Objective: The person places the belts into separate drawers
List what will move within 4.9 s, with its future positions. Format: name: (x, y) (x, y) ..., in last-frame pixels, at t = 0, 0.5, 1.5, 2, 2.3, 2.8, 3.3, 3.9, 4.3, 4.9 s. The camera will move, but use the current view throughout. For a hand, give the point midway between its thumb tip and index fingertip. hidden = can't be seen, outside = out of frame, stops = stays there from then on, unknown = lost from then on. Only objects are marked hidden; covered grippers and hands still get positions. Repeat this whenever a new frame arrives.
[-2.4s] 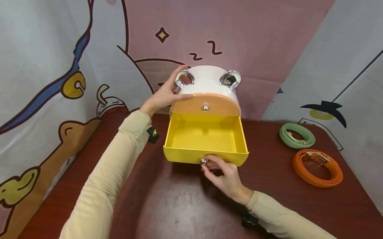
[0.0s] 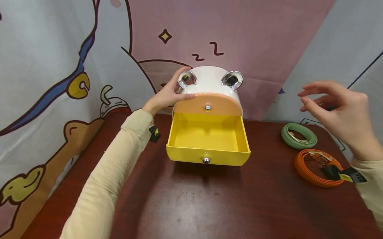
coiled orange belt: (319, 168) (319, 168) (319, 168) (319, 168) (319, 168) (319, 168) (317, 167) (308, 163) (300, 159) (289, 149)
right hand: (309, 95) (307, 113) (310, 136) (327, 143) (337, 149) (340, 158) (338, 158) (330, 158) (323, 156) (311, 149)

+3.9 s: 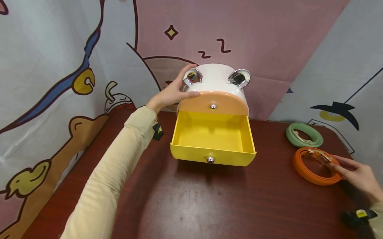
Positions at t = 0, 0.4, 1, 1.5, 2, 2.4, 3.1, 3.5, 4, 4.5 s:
coiled orange belt: (317, 166) (309, 161) (297, 152) (288, 142) (284, 137) (282, 132) (269, 128) (257, 130) (244, 131) (231, 130)
right hand: (338, 160) (331, 158) (319, 150) (311, 139) (308, 133) (306, 127) (290, 120) (277, 120) (263, 120) (250, 118)

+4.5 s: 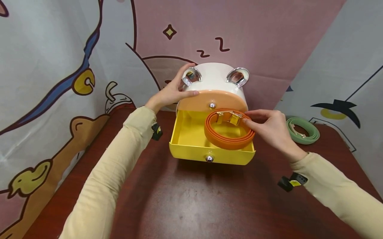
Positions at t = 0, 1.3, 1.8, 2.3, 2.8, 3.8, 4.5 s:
coiled orange belt: (230, 129) (208, 133) stops
right hand: (248, 117) (223, 124) (226, 123) (222, 124) (222, 125) (217, 142) (215, 156)

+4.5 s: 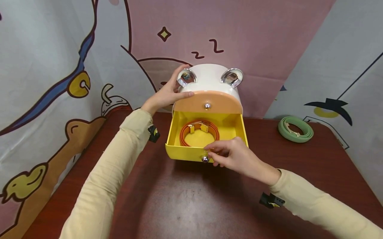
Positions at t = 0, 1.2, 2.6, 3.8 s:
yellow drawer: (207, 139) (208, 139) (206, 133) (206, 128)
right hand: (210, 155) (208, 161) (207, 149) (208, 139)

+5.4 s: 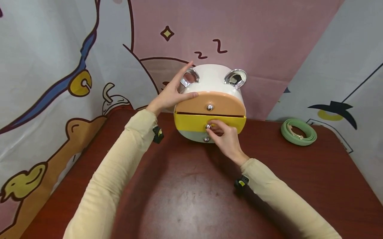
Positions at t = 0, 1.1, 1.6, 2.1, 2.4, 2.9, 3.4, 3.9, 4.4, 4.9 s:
right hand: (212, 127) (215, 130) (212, 139) (207, 141) (208, 140) (211, 141) (209, 142) (210, 143) (209, 149) (209, 155)

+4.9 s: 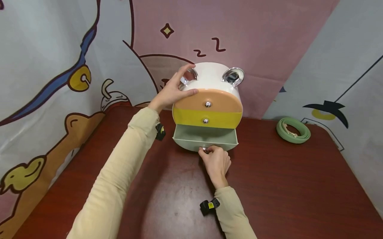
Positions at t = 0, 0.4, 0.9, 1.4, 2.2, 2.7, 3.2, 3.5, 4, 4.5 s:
right hand: (207, 151) (205, 161) (205, 166) (209, 162) (223, 140) (242, 132) (254, 135) (259, 132) (273, 125) (290, 125)

